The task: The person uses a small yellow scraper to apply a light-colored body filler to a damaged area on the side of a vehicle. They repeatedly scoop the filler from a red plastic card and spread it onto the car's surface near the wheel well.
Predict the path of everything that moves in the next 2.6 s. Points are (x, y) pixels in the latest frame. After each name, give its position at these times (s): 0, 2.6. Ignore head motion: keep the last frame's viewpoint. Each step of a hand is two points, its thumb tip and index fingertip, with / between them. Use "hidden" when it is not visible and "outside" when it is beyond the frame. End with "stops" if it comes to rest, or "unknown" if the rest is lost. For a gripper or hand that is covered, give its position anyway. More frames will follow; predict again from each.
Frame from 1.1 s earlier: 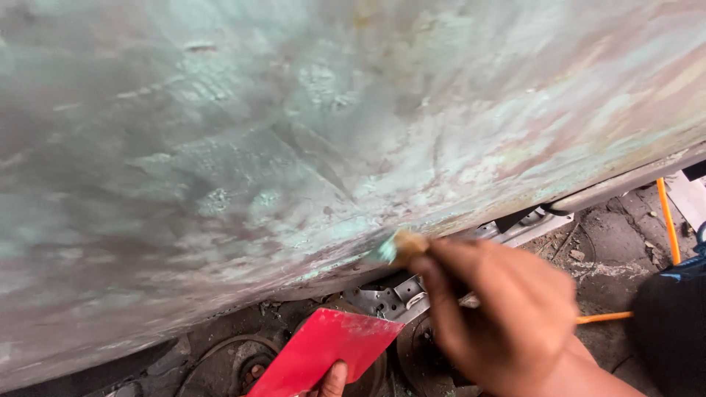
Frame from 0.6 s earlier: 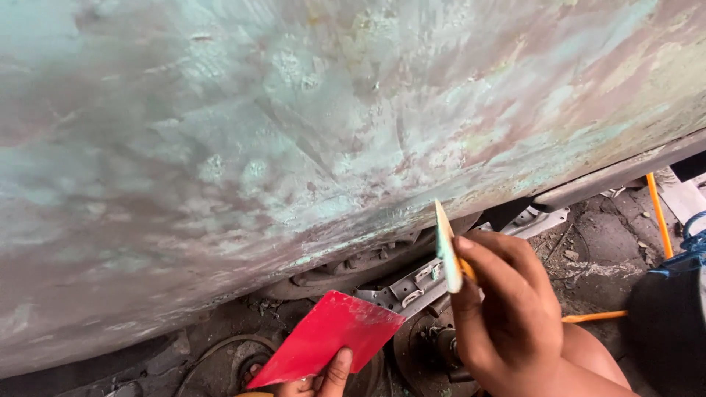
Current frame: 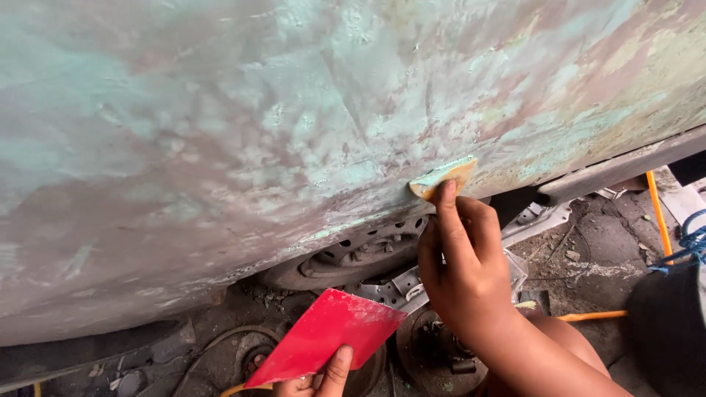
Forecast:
small yellow scraper: (443, 180) (453, 246)
right hand: (440, 223)/(449, 188) (465, 267)/(472, 219)

